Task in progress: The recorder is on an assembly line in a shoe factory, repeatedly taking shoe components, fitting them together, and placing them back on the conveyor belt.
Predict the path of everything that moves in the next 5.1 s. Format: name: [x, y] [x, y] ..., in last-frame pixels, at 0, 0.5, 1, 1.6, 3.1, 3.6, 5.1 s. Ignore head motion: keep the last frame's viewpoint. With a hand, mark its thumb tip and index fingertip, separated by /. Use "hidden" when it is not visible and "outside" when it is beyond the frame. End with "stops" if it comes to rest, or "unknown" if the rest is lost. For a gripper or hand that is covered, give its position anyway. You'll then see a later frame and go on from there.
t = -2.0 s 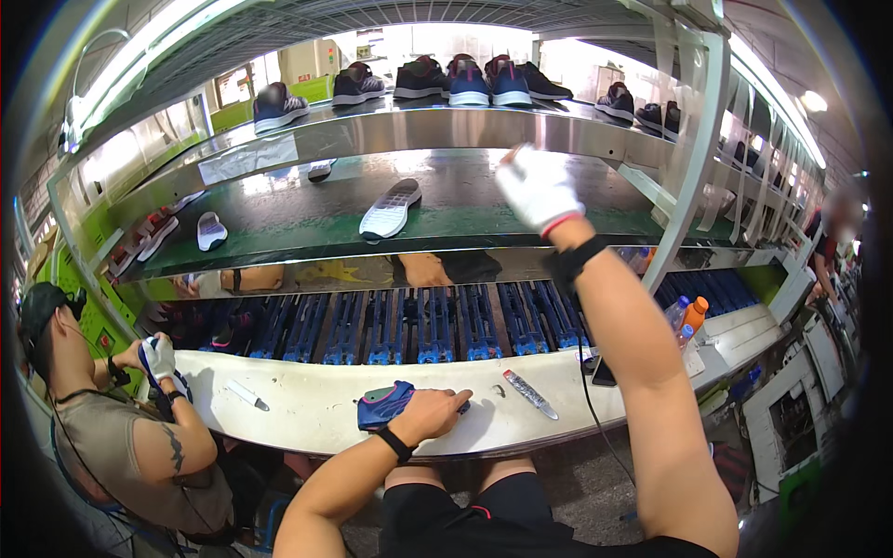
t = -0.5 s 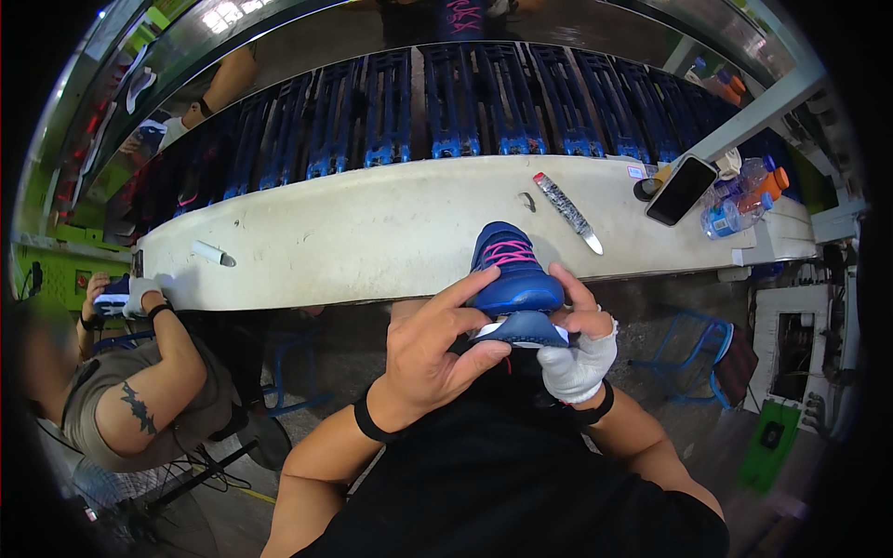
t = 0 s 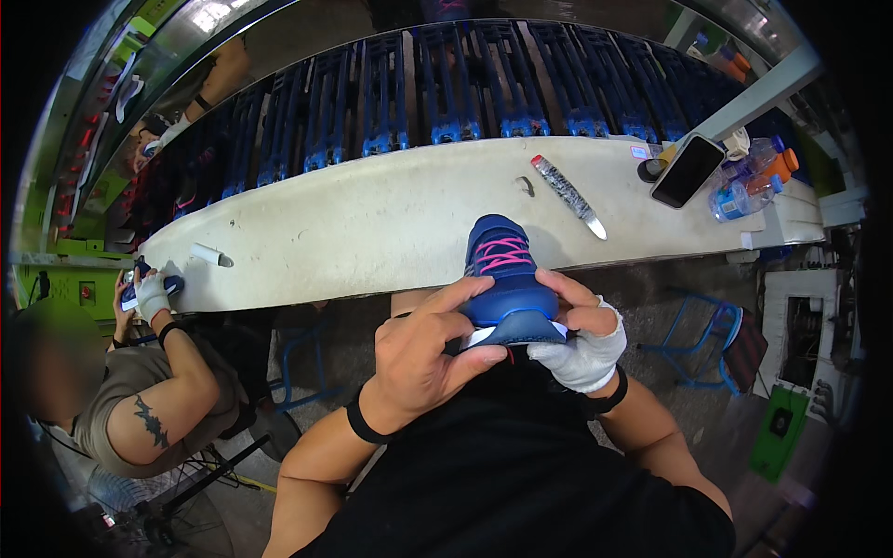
navy shoe upper with pink laces: [504, 268] [483, 266] [439, 278] [407, 300] [522, 294] [475, 298] [557, 234]
white and navy shoe sole: [516, 332] [486, 321] [449, 324] [418, 332] [443, 362] [480, 354] [585, 246]
left hand: [512, 351]/[467, 325] [466, 332]/[421, 318] [451, 360]/[417, 271] [398, 365]/[352, 289] [520, 351]/[500, 327] [417, 330]/[406, 290] [528, 257]/[532, 174]
right hand: [517, 354]/[560, 318] [477, 331]/[518, 311] [467, 335]/[478, 308] [450, 333]/[460, 305] [530, 392]/[549, 334] [656, 232]/[580, 223] [564, 186]/[536, 153]

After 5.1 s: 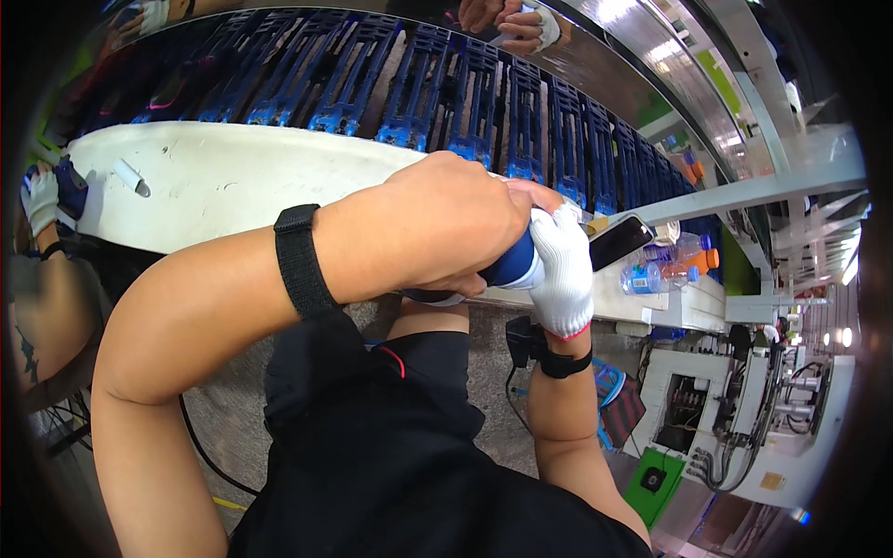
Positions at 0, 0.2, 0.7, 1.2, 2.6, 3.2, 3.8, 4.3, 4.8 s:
navy shoe upper with pink laces: [502, 259] [484, 256] [380, 287] [349, 283] [512, 315] [511, 280] hidden hidden hidden
white and navy shoe sole: [527, 275] [505, 279] [370, 346] [331, 332] [515, 365] [505, 314] hidden hidden hidden
left hand: [471, 272]/[501, 204] [445, 268]/[491, 205] [369, 401]/[380, 273] [322, 358]/[318, 267] [474, 347]/[478, 259] [423, 286]/[422, 236] [361, 251]/[357, 210] [355, 254]/[348, 213] [289, 171]/[294, 139]
right hand: [522, 223]/[505, 188] [515, 228]/[503, 190] [382, 329]/[411, 296] [359, 332]/[383, 299] [513, 379]/[567, 305] [564, 346]/[622, 285] unknown

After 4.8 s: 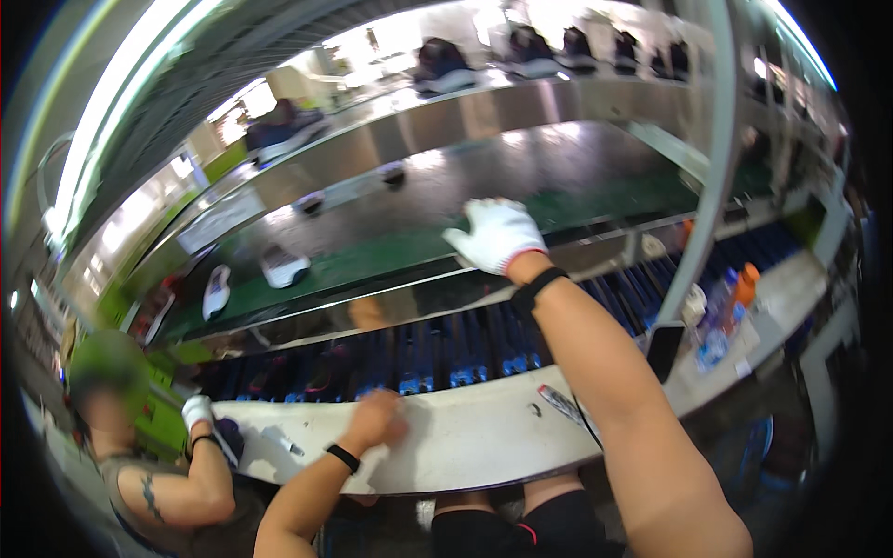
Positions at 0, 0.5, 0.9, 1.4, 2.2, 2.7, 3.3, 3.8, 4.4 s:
navy shoe upper with pink laces: [318, 374] [320, 363] [433, 420] [466, 441] [497, 465] [488, 471] [483, 472] [469, 475] [443, 486]
white and navy shoe sole: [283, 265] [283, 265] [283, 265] [283, 265] [537, 410] [519, 508] [486, 504] [465, 504] [448, 512]
left hand: [397, 427]/[391, 404] [331, 381]/[307, 357] [408, 424]/[415, 402] [509, 495]/[508, 452] [514, 482]/[502, 453] [486, 501]/[473, 498] [495, 519]/[464, 511] [458, 519]/[426, 508] [443, 526]/[413, 490]
right hand: [443, 233]/[467, 218] [439, 225]/[450, 224] [447, 228]/[468, 221] [343, 280]/[348, 263] [553, 429]/[572, 413] [556, 508]/[549, 486] [508, 520]/[528, 492] [467, 518]/[496, 496] [484, 519]/[495, 498]

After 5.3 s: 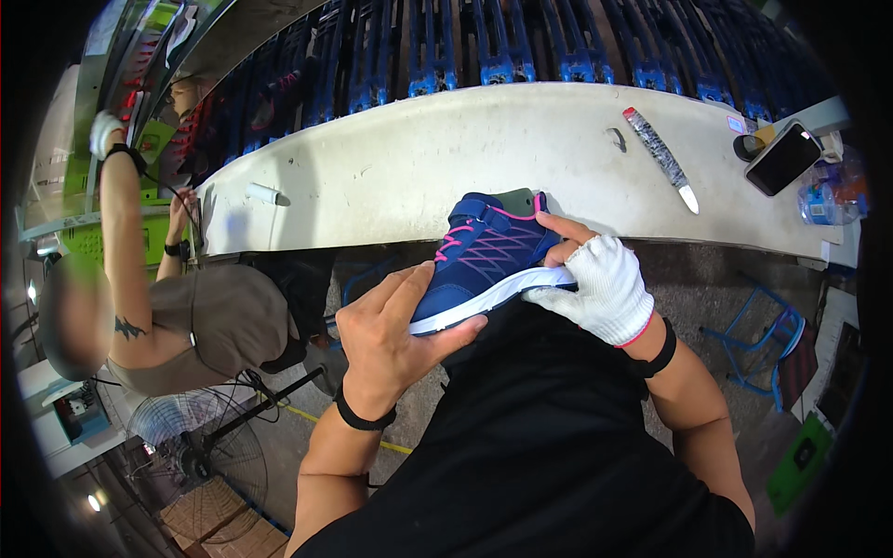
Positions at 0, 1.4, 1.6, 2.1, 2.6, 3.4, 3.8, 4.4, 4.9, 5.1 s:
navy shoe upper with pink laces: [483, 254] [533, 280] [531, 284] [496, 257] [479, 271] [479, 259] [596, 258] [591, 249] [601, 261] [599, 263]
white and navy shoe sole: [491, 299] [531, 370] [535, 362] [488, 319] [497, 309] [499, 291] [569, 316] [556, 338] [568, 337] [572, 345]
left hand: [477, 320]/[431, 261] [551, 393]/[531, 306] [541, 388]/[526, 311] [465, 342]/[460, 277] [468, 340]/[433, 265] [475, 315]/[429, 249] [573, 319]/[571, 258] [592, 341]/[585, 327] [602, 350]/[573, 303] [590, 344]/[570, 301]
right hand: [534, 294]/[555, 261] [540, 385]/[564, 372] [537, 365]/[563, 338] [518, 334]/[547, 297] [525, 315]/[540, 286] [513, 295]/[533, 269] [571, 361]/[636, 258] [568, 370]/[628, 283] [593, 377]/[628, 326] [610, 384]/[646, 327]

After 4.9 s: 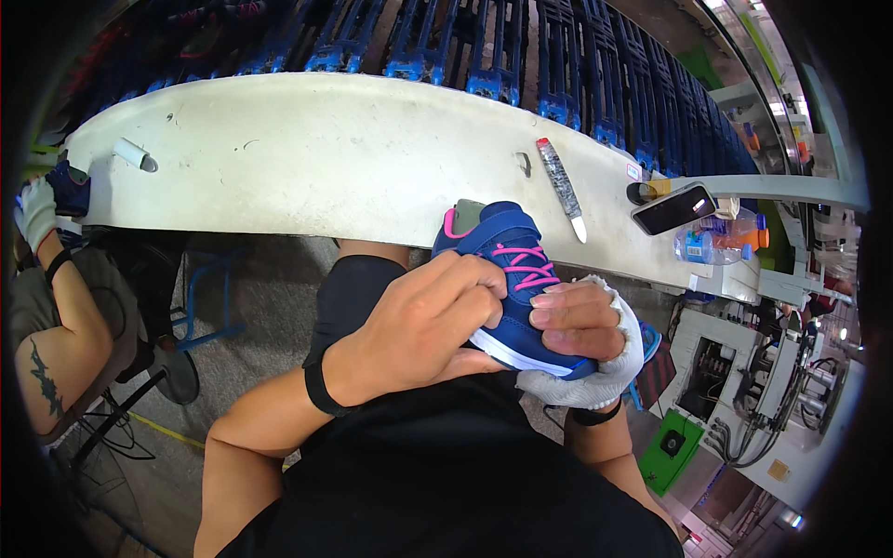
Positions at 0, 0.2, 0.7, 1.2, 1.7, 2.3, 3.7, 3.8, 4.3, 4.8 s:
navy shoe upper with pink laces: [513, 279] [517, 285] [439, 254] [449, 166] [535, 213] [525, 219] [395, 236] [395, 234] [409, 254] [429, 253]
white and navy shoe sole: [513, 356] [512, 362] [498, 270] [542, 178] [577, 212] [569, 221] [371, 285] [371, 283] [397, 319] [424, 292]
left hand: [505, 362]/[485, 319] [490, 357]/[476, 315] [420, 299]/[443, 187] [439, 217]/[438, 114] [503, 234]/[516, 148] [512, 223]/[523, 135] [358, 312]/[349, 218] [358, 311]/[347, 217] [366, 325]/[402, 261] [350, 317]/[382, 246]
right hand: [503, 389]/[547, 343] [522, 395]/[561, 343] [538, 234]/[524, 183] [603, 169]/[578, 115] [626, 193]/[586, 122] [575, 148]/[549, 95] [405, 276]/[415, 256] [403, 275]/[413, 254] [416, 301]/[425, 167] [530, 187]/[501, 182]

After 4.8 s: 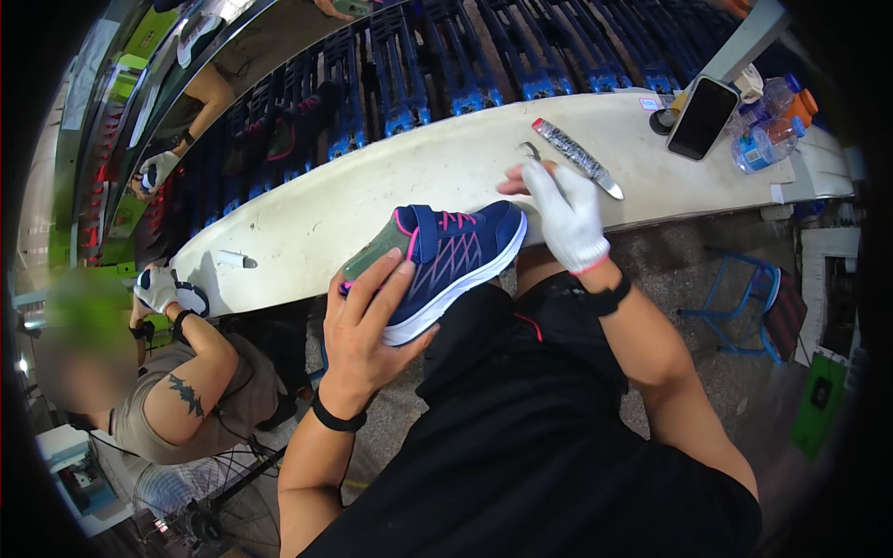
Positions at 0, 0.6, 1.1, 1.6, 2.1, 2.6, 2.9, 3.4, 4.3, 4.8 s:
navy shoe upper with pink laces: [444, 258] [573, 206] [642, 143] hidden hidden hidden hidden hidden hidden hidden
white and navy shoe sole: [460, 289] [571, 261] [626, 208] hidden hidden hidden hidden hidden hidden hidden
navy shoe upper with pink laces: [297, 126] [292, 98] [329, 112] [399, 239] [378, 225] [372, 339] [373, 299] [401, 291] [392, 288] [389, 288]
white and navy shoe sole: hidden [185, 30] [185, 30] [185, 30] [185, 30] [363, 243] [460, 369] [444, 344] [399, 342] [405, 327]
left hand: [421, 325]/[412, 265] [336, 105]/[312, 86] [348, 133]/[334, 102] [490, 302]/[489, 250] [458, 208]/[450, 164] [471, 302]/[476, 278] [443, 310]/[425, 295] [474, 346]/[433, 328] [433, 370]/[394, 272] [379, 347]/[358, 298]
right hand: [530, 167]/[510, 174] [595, 320]/[663, 208] [677, 236]/[753, 166] unknown

